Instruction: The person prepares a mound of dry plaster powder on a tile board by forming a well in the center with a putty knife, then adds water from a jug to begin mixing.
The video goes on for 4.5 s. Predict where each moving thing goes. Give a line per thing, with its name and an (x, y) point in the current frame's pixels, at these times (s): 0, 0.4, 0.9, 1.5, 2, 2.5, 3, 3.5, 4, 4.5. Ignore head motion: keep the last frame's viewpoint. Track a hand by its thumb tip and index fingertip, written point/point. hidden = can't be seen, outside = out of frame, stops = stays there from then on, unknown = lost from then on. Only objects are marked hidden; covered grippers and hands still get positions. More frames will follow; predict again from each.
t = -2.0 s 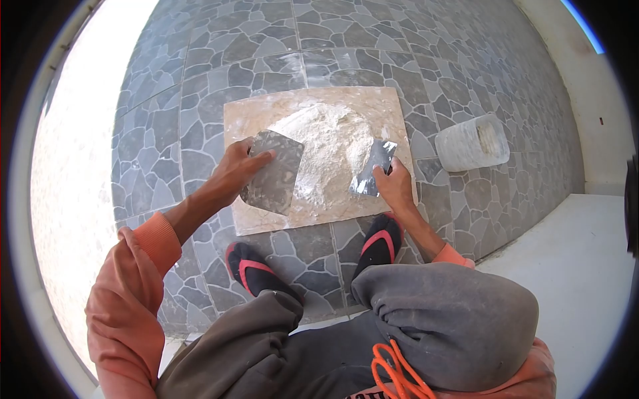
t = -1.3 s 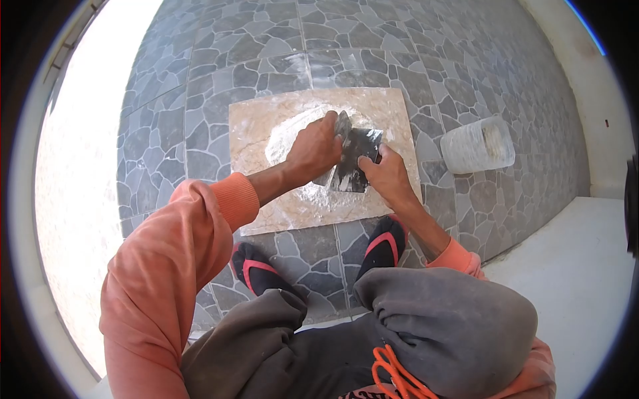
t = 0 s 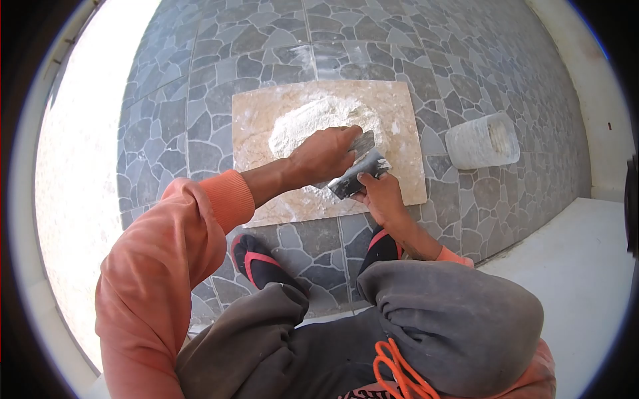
dull gray metal scraper: (357, 148) (338, 121) (302, 110) (298, 117) (337, 145) (290, 124) (274, 128) (276, 131) stops
shiny steel putty knife: (358, 175) (361, 182) (339, 204) (331, 194) (330, 169) (382, 155) (345, 145) (345, 156) (354, 131) (344, 124)
left hand: (352, 155)/(354, 136) (332, 131)/(333, 116) (306, 105)/(305, 84) (305, 110)/(304, 93) (332, 148)/(340, 130) (294, 110)/(289, 100) (275, 113)/(268, 105) (278, 116)/(270, 109) stops
right hand: (359, 175)/(358, 169) (369, 183)/(362, 181) (344, 209)/(341, 204) (335, 197)/(331, 191) (332, 168)/(327, 163) (388, 154)/(392, 154) (360, 164)/(358, 155) (357, 170)/(358, 161) (359, 134)/(367, 133) (360, 135)/(360, 128)

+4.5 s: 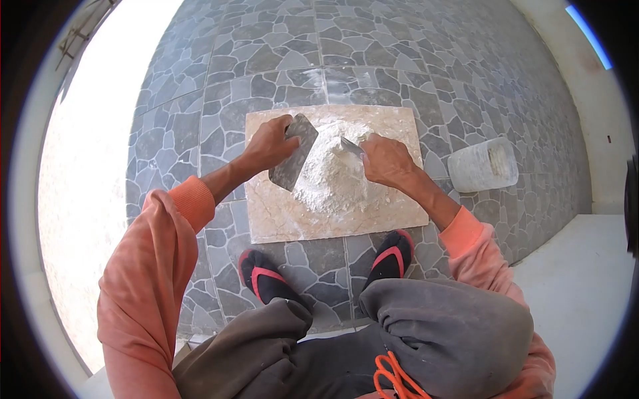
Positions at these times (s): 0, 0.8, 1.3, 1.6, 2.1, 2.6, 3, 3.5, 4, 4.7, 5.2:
dull gray metal scraper: (294, 153) (292, 156) (293, 157) (293, 157) (295, 155) (296, 153) (272, 161) (268, 159) (227, 102) hidden hidden
shiny steel putty knife: (353, 149) (359, 162) (361, 150) (368, 153) (411, 193) (404, 199) stops
translucent plastic water jug: (482, 166) (482, 166) (482, 166) (482, 166) (482, 166) (489, 167) (488, 168) (488, 170) (479, 176) (407, 191) (404, 189)
left hand: (296, 139)/(290, 132) (298, 141)/(291, 134) (295, 144)/(292, 135) (296, 143)/(293, 135) (295, 143)/(287, 134) (298, 140)/(291, 129) (273, 149)/(268, 133) (271, 146)/(266, 130) (238, 91)/(248, 65) (211, 112)/(220, 103) (216, 120)/(224, 115)
right hand: (369, 160)/(369, 153) (366, 158)/(368, 155) (377, 157)/(376, 154) (383, 159)/(385, 156) (418, 191)/(422, 192) (506, 186)/(511, 175) (482, 193)/(492, 186) (493, 176)/(498, 180) (496, 186)/(509, 187) (415, 209)/(438, 193) (404, 202)/(424, 183)

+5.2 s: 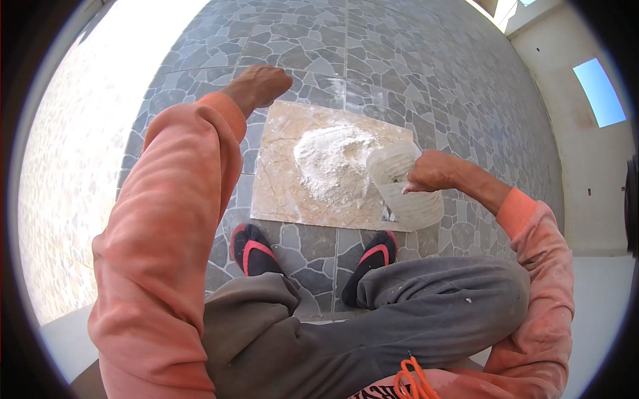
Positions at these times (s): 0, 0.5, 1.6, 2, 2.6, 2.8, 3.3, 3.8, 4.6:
translucent plastic water jug: (404, 187) (403, 185) (404, 185) (406, 186) (412, 182) (413, 182) (415, 181) (414, 180) (420, 175)
left hand: (265, 89)/(273, 86) (269, 91)/(277, 88) (275, 93)/(282, 89) (276, 94)/(283, 90) (278, 93)/(286, 90) (277, 93)/(286, 90) (278, 93)/(287, 89) (278, 93)/(287, 90) (278, 98)/(287, 94)
right hand: (407, 192)/(424, 182) (405, 190)/(419, 179) (404, 193)/(417, 181) (407, 194)/(421, 182) (413, 191)/(426, 179) (413, 190)/(427, 178) (415, 190)/(430, 178) (415, 191)/(431, 178) (426, 186)/(446, 174)

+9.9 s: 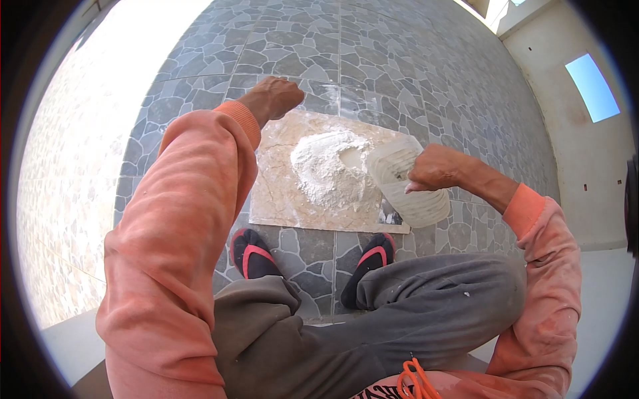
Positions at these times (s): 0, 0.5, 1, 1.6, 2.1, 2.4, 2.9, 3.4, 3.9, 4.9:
dull gray metal scraper: hidden hidden hidden hidden hidden hidden hidden (277, 111) (281, 90) (278, 123)
translucent plastic water jug: (408, 182) (405, 182) (405, 182) (406, 181) (406, 181) (406, 181) (404, 181) (449, 170) (474, 189) (475, 186)
left hand: (279, 101)/(283, 105) (277, 103)/(285, 101) (278, 103)/(286, 100) (277, 102)/(286, 100) (277, 102)/(287, 99) (277, 102)/(287, 99) (276, 102)/(286, 99) (269, 113)/(277, 104) (288, 80)/(288, 66) (283, 112)/(279, 100)

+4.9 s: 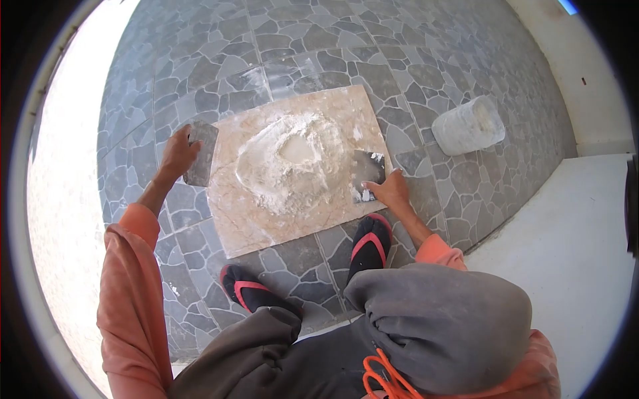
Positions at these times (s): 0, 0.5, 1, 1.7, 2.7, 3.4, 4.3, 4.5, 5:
dull gray metal scraper: (201, 154) (195, 165) (192, 163) (194, 164) (197, 165) (199, 165) (201, 164) stops
shiny steel putty knife: (368, 177) (363, 191) (361, 180) (348, 141) (308, 98) (337, 133) (315, 123) (344, 140) (318, 141)
left hand: (199, 142)/(190, 129) (193, 154)/(186, 140) (191, 152)/(184, 137) (192, 151)/(186, 139) (196, 153)/(191, 140) (198, 153)/(195, 139) (200, 153)/(198, 137) (200, 154)/(197, 138) (205, 152)/(201, 139)
right hand: (367, 182)/(394, 175) (367, 197)/(367, 198) (357, 187)/(356, 182) (347, 145)/(349, 147) (312, 104)/(316, 98) (339, 136)/(344, 136) (321, 133)/(325, 131) (344, 144)/(349, 143) (319, 148)/(329, 146)

